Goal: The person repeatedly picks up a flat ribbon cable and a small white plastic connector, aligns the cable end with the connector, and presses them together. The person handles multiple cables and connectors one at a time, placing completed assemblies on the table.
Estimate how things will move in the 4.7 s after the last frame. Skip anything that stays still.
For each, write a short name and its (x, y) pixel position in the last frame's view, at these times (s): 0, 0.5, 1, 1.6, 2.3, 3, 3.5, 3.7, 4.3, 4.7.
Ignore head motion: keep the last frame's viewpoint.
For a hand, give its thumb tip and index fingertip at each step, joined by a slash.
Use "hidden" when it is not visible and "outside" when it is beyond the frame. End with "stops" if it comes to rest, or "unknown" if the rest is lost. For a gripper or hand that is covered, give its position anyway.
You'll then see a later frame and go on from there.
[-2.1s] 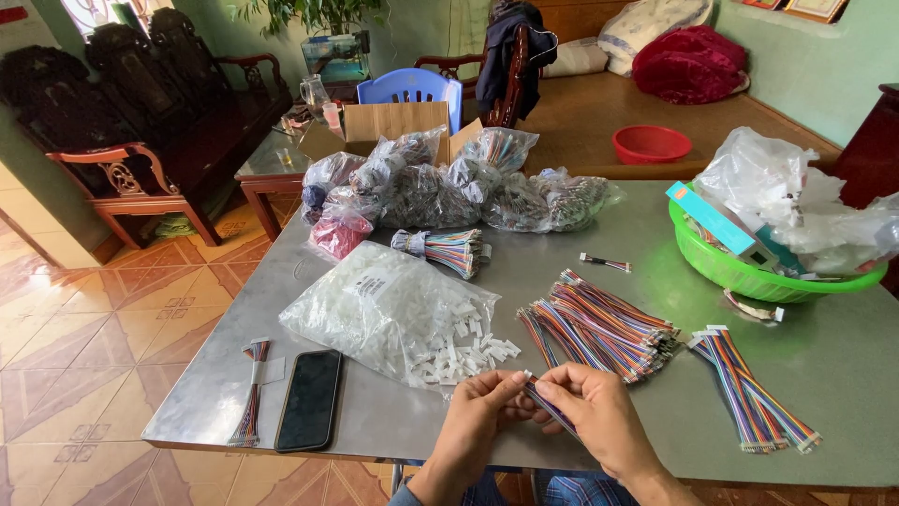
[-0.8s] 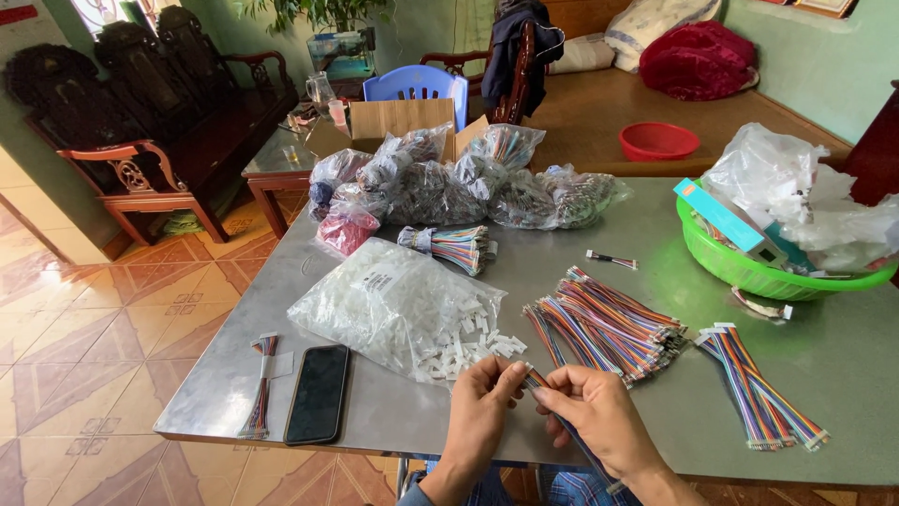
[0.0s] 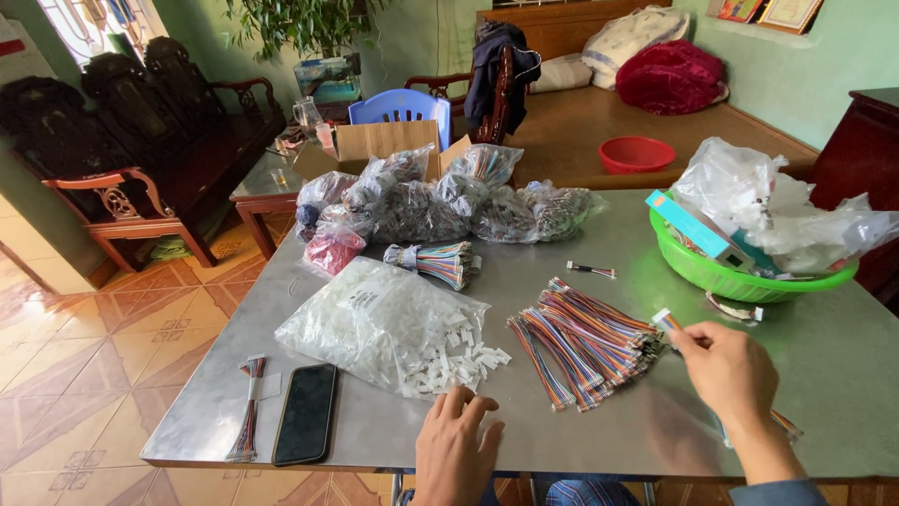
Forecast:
multicolored ribbon cable: (680, 335) (706, 381) (706, 381) (688, 389) (736, 392) stops
multicolored ribbon cable: (537, 363) (539, 361) (514, 391) (532, 386) (514, 362) (522, 364) (532, 369) (529, 368) (529, 373) (534, 379)
left hand: (496, 425)/(492, 411) (502, 419)/(501, 404) (531, 432)/(509, 425) (501, 444)/(506, 439) (525, 418)/(501, 375) (519, 417)/(493, 374) (518, 419)/(495, 373) (522, 416)/(497, 374) (520, 418)/(492, 370) (522, 435)/(502, 380)
right hand: (674, 331)/(681, 344) (558, 388)/(567, 388) (521, 399)/(550, 392) (666, 358)/(703, 361) (551, 387)/(541, 388) (517, 413)/(521, 424) (525, 413)/(517, 415) (521, 415)/(520, 415) (542, 402)/(542, 405) (511, 423)/(517, 419)

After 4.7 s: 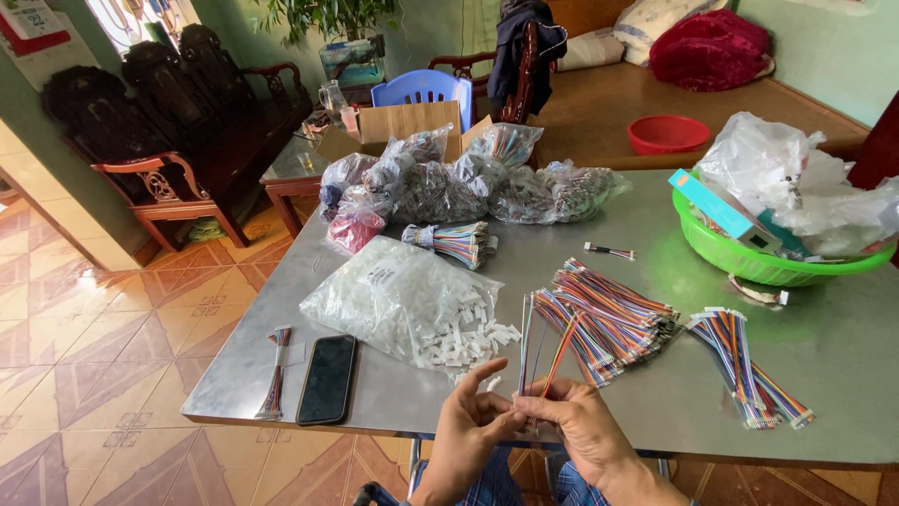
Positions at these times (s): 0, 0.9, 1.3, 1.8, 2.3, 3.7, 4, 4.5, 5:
multicolored ribbon cable: (538, 360) (560, 385) (536, 416) (539, 420) (558, 436) (539, 374) (539, 375) (541, 381) (575, 425)
left hand: (524, 413)/(508, 361) (540, 432)/(537, 382) (518, 374)/(518, 377) (522, 375)/(516, 387) (524, 373)/(517, 381) (505, 368)/(514, 357) (508, 368)/(515, 358) (513, 374)/(520, 362) (512, 383)/(519, 367)
right hand: (516, 402)/(522, 399) (556, 348)/(571, 351) (511, 383)/(535, 402) (518, 388)/(520, 401) (522, 400)/(543, 405) (531, 381)/(528, 390) (528, 384)/(526, 394) (528, 387)/(537, 406) (527, 391)/(542, 403)

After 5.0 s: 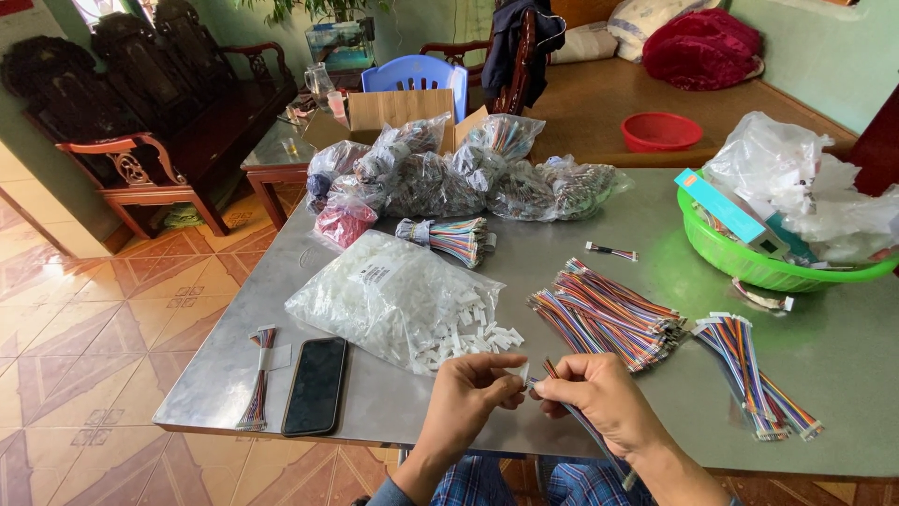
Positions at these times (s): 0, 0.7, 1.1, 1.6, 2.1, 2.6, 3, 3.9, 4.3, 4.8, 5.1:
multicolored ribbon cable: (584, 422) (548, 373) (550, 367) (545, 372) (546, 373) (538, 377) (567, 417) (533, 346) (567, 379) (556, 439) (558, 428)
small white plastic connector: (524, 374) (524, 367) (525, 368) (524, 368) (525, 366) (526, 363) (532, 353) (528, 280) (572, 312) (506, 382) (502, 376)
left hand: (520, 379)/(527, 362) (521, 375)/(527, 358) (521, 372)/(530, 356) (518, 373)/(528, 357) (513, 358)/(527, 382) (520, 367)/(520, 390) (521, 363)/(528, 364) (548, 407)/(542, 418) (573, 451)/(561, 459) (541, 380)/(532, 364) (527, 368)/(512, 382)
right hand: (535, 387)/(550, 399) (535, 375)/(534, 396) (536, 373)/(537, 391) (536, 376)/(534, 398) (535, 376)/(531, 389) (528, 378)/(526, 392) (538, 369)/(527, 374) (538, 380)/(535, 377) (580, 341)/(584, 338) (528, 384)/(538, 401) (532, 382)/(528, 390)

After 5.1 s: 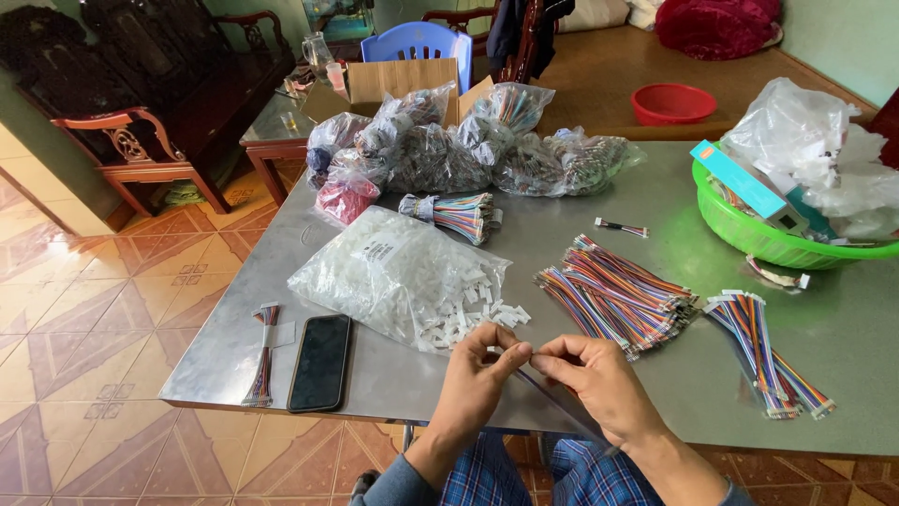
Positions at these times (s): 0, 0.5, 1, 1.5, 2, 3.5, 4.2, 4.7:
multicolored ribbon cable: (559, 403) (572, 403) (575, 416) (578, 415) (583, 416) (587, 412) (561, 392) (544, 374)
small white plastic connector: (503, 353) (520, 349) stops
left hand: (529, 345)/(514, 358) (522, 350)/(524, 349) (521, 349)/(527, 341) (522, 350)/(532, 345) (523, 351)/(533, 345) (525, 352)/(532, 339) (524, 343)/(530, 354) (520, 341)/(519, 360)

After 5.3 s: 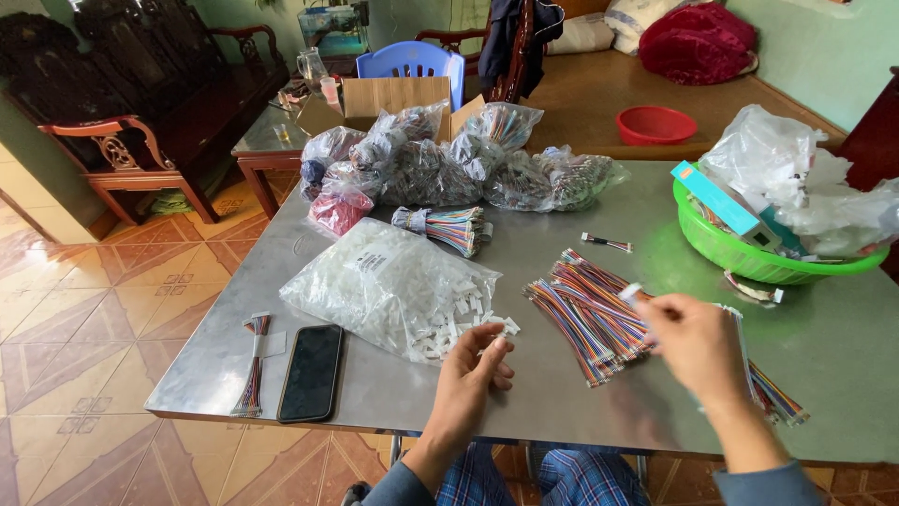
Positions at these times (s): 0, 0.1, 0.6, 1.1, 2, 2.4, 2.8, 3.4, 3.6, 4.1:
multicolored ribbon cable: (649, 312) (720, 352) (747, 363) (747, 363) (747, 363) (747, 363) hidden hidden hidden hidden
small white plastic connector: (631, 292) (690, 293) (719, 306) (719, 306) (719, 306) (719, 306) hidden hidden hidden hidden
multicolored ribbon cable: (562, 330) (562, 330) (573, 325) (530, 334) (513, 319) (534, 318) (541, 323) (559, 357) (555, 356) (578, 384)
left hand: (501, 341)/(504, 329) (519, 349)/(523, 351) (523, 360)/(526, 363) (521, 367)/(522, 347) (509, 363)/(521, 356) (529, 371)/(515, 335) (530, 380)/(512, 328) (550, 410)/(536, 344) (548, 409)/(534, 344) (560, 445)/(559, 369)
right hand: (639, 304)/(638, 319) (693, 297)/(705, 317) (592, 344)/(613, 348) (521, 384)/(530, 368) (562, 355)/(573, 338) (527, 368)/(527, 376) (525, 374)/(524, 372) (544, 363)/(546, 357) (539, 363)/(542, 357) (569, 338)/(577, 337)

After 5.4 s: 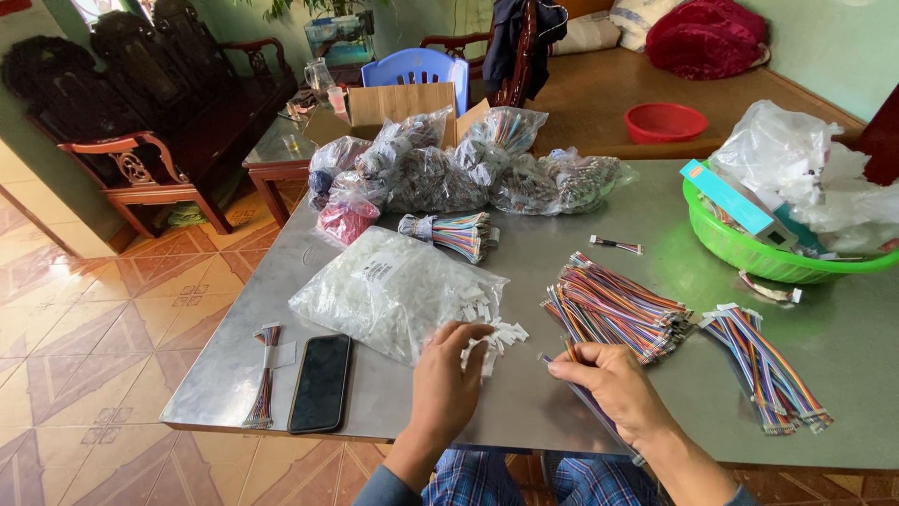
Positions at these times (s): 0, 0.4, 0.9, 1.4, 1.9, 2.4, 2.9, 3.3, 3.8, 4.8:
multicolored ribbon cable: (591, 403) (602, 404) (590, 401) (568, 360) (556, 365) (556, 365) (590, 410) (592, 413) (576, 401) (556, 372)
small white plastic connector: hidden hidden hidden (522, 354) (529, 358) (531, 362) stops
left hand: (480, 343)/(492, 334) (492, 365)/(500, 346) (520, 368)/(508, 368) (521, 354)/(526, 347) (526, 354)/(536, 342) (528, 359)/(538, 347) (528, 375)/(539, 356) stops
right hand: (552, 367)/(556, 374) (558, 365)/(561, 373) (552, 369)/(554, 381) (552, 366)/(555, 382) (543, 372)/(552, 391) (544, 374)/(553, 394) (547, 381)/(542, 386) (546, 382)/(543, 386) (545, 378)/(552, 389) (542, 379)/(552, 396)

